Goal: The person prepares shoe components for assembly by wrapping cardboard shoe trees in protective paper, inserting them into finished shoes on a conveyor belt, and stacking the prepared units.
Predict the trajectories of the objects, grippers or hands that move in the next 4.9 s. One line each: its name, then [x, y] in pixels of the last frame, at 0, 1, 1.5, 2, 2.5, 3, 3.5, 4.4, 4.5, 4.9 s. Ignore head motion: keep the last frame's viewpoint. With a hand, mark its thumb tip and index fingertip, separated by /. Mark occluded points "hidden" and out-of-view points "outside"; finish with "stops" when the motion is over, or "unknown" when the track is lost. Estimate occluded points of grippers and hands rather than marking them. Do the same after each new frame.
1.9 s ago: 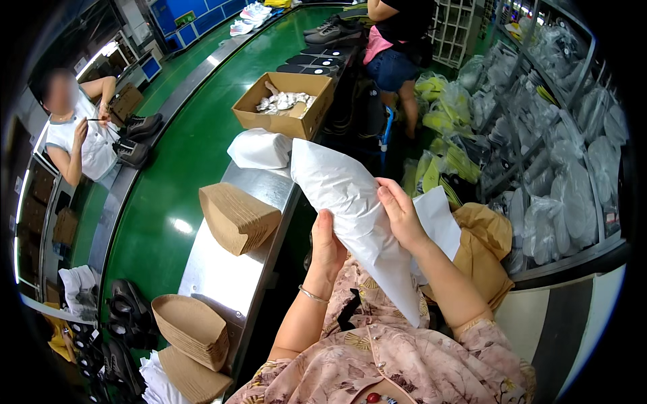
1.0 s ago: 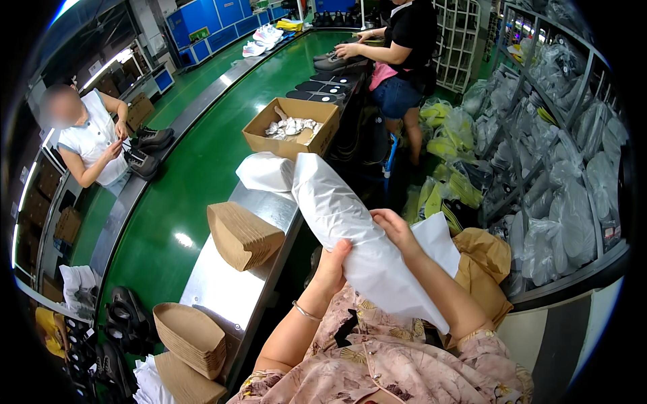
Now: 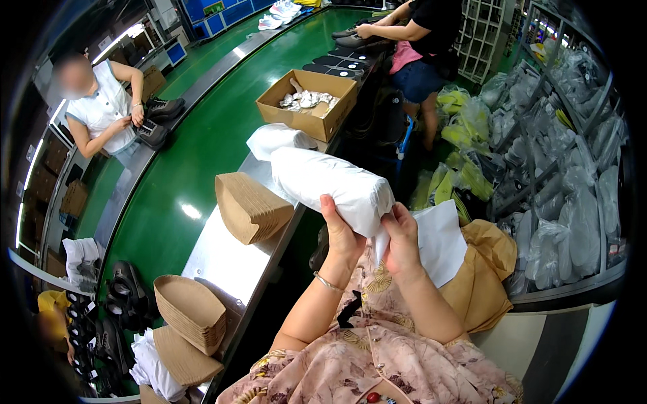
shoe tree wrapped in white paper: [332, 189] [308, 156] [273, 127] [279, 141] stops
brown cardboard shoe tree: hidden hidden hidden hidden [195, 293] [194, 278] [308, 252] [351, 242] stops
left hand: [313, 199]/[354, 181] [326, 170]/[331, 160] [304, 231]/[261, 208] [181, 335]/[152, 331] [201, 309]/[180, 297] [203, 308]/[182, 298] [271, 270]/[286, 257] [324, 237]/[336, 237] [325, 237]/[336, 238] [331, 237]/[340, 237]
right hand: [381, 214]/[382, 208] [338, 203]/[363, 158] [291, 144]/[307, 114] [306, 139]/[316, 124] [183, 291]/[189, 297] [195, 270]/[196, 267] [334, 233]/[321, 232] [419, 236]/[430, 233] [418, 238]/[427, 235] [425, 238]/[431, 244]

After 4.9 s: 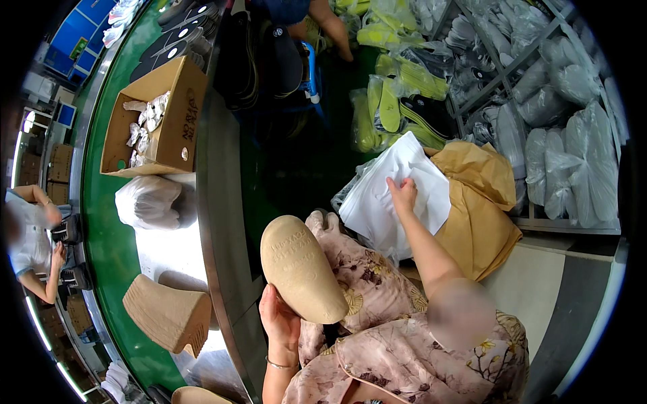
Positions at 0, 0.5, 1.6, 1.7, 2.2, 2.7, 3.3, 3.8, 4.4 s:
brown cardboard shoe tree: [301, 270] [286, 269] [302, 272] [302, 273] [313, 266] [327, 245] [340, 267] [290, 266] [273, 306]
white wrapping paper sheet: [399, 195] [403, 221] outside outside [311, 397] [321, 383] [325, 361] outside hidden
left hand: [269, 287]/[281, 275] [263, 294]/[272, 292] [304, 307]/[318, 281] [306, 308]/[316, 289] [320, 302]/[321, 291] [317, 283]/[302, 263] [281, 239]/[263, 230] [287, 285]/[293, 274] [254, 363]/[283, 288]
right hand: [391, 181]/[401, 185] [408, 212]/[405, 201] [333, 300]/[340, 273] [332, 292]/[335, 255] [332, 292]/[325, 262] [347, 277]/[341, 234] [357, 285]/[331, 238] [312, 302]/[309, 250] [333, 295]/[303, 289]

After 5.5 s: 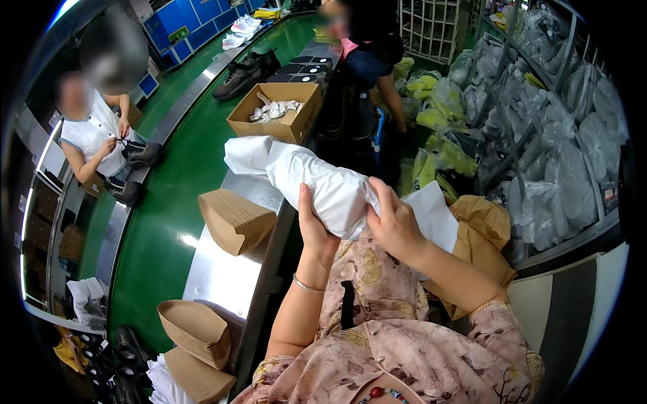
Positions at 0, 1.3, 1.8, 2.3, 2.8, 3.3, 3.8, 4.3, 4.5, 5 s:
brown cardboard shoe tree: [323, 189] [314, 189] [315, 181] [340, 189] [351, 246] [312, 229] [255, 177] [244, 187] stops
white wrapping paper sheet: [323, 189] [314, 189] [315, 181] [340, 189] [351, 246] [312, 229] [255, 177] [244, 187] stops
stack of cardboard shoe trees: [235, 220] [235, 220] [235, 220] [235, 220] [235, 220] [235, 220] [234, 219] [220, 231] [227, 227] [227, 227]
left hand: [303, 186]/[329, 176] [294, 198]/[332, 177] [302, 200]/[338, 178] [352, 209]/[349, 192] [295, 215]/[301, 212] [245, 203]/[271, 200] [234, 211]/[228, 215] [226, 231]/[215, 233] [197, 293]/[176, 287] [201, 326]/[183, 318]
right hand: [371, 209]/[372, 181] [368, 205]/[354, 190] [384, 212]/[357, 197] [364, 236]/[398, 198] [380, 271]/[400, 230] [339, 257]/[362, 212] [267, 188]/[283, 159] [264, 198]/[276, 168] [235, 226]/[230, 210] [185, 315]/[193, 320]

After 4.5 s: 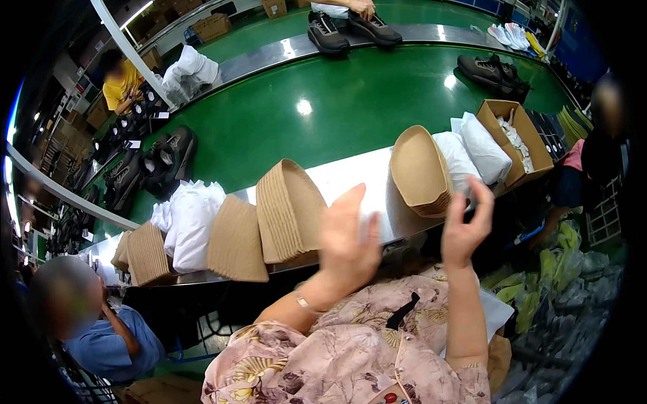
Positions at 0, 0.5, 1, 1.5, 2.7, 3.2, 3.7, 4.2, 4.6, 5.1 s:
brown cardboard shoe tree: hidden [314, 204] [380, 180] [491, 264] [480, 275] [496, 268] [494, 268] [491, 267] [490, 269] [479, 277]
white wrapping paper sheet: [494, 311] [494, 311] [494, 311] [494, 311] [492, 319] [521, 317] [505, 311] [495, 311] [491, 311] [483, 305]
left hand: [371, 209]/[360, 181] [305, 218]/[296, 191] [296, 217]/[285, 189] [470, 251]/[474, 256] [472, 262]/[471, 266] [478, 285]/[479, 283] [460, 289]/[469, 284] [471, 290]/[479, 283] [470, 288]/[479, 283] [483, 295]/[493, 264]
right hand: [452, 197]/[466, 184] [301, 191]/[301, 201] [410, 181]/[398, 177] [518, 281]/[514, 271] [476, 327]/[475, 329] [471, 320]/[475, 314] [451, 307]/[453, 304] [475, 296]/[498, 279] [469, 299]/[492, 273] [458, 300]/[483, 284]

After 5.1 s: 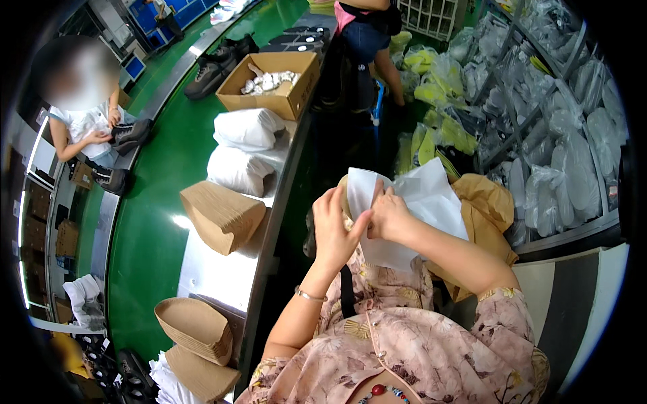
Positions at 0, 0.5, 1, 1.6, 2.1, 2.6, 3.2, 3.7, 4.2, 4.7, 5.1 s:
brown cardboard shoe tree: [351, 202] [371, 226] [373, 222] [365, 221] [368, 225] [350, 152] [279, 168] [220, 149] [170, 109] [165, 86] [137, 96]
white wrapping paper sheet: [376, 217] [384, 238] [386, 236] [372, 228] [377, 237] [361, 159] [282, 189] [221, 175] [158, 103] [157, 73] [128, 82]
left hand: [364, 213]/[338, 189] [340, 199]/[340, 199] [373, 225]/[367, 204] [368, 238]/[363, 228] [348, 194]/[348, 197] [339, 193]/[340, 181] [250, 192]/[287, 165] [191, 177]/[224, 145] [160, 113]/[180, 99] [150, 89]/[171, 80] [130, 99]/[152, 98]
right hand: [367, 229]/[369, 195] [381, 250]/[381, 220] [381, 248]/[375, 227] [372, 245]/[363, 201] [378, 254]/[359, 207] [349, 183]/[354, 127] [328, 145]/[298, 152] [233, 106]/[224, 112] [208, 116]/[209, 83] [198, 82]/[204, 77] [183, 66]/[170, 76]

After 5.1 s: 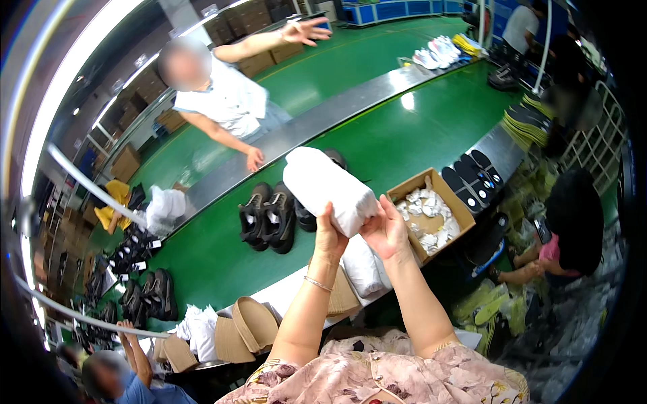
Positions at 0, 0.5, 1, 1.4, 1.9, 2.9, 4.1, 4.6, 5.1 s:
brown cardboard shoe tree: [330, 190] [298, 193] [293, 190] [292, 221] [312, 203] [308, 206] hidden [307, 210] [304, 212]
white wrapping paper sheet: [330, 190] [298, 193] [293, 190] [292, 221] [312, 203] [308, 206] hidden [307, 210] [304, 212]
black and gray lace-up shoe: [305, 214] [305, 214] [305, 214] [305, 214] [305, 214] [298, 196] [299, 200] [300, 207] [304, 211]
left hand: [324, 204]/[340, 191] [298, 206]/[307, 197] [276, 198]/[296, 190] [269, 199]/[278, 199] [273, 188]/[279, 195] [303, 198]/[301, 195] [298, 204]/[298, 197] [298, 203]/[297, 198] [310, 221]/[289, 206]
right hand: [380, 198]/[365, 193] [341, 193]/[338, 194] [298, 214]/[323, 190] [297, 231]/[319, 215] [319, 215]/[340, 203] [310, 218]/[316, 201] [310, 215]/[311, 211] [310, 216]/[313, 208] [329, 223]/[328, 220]

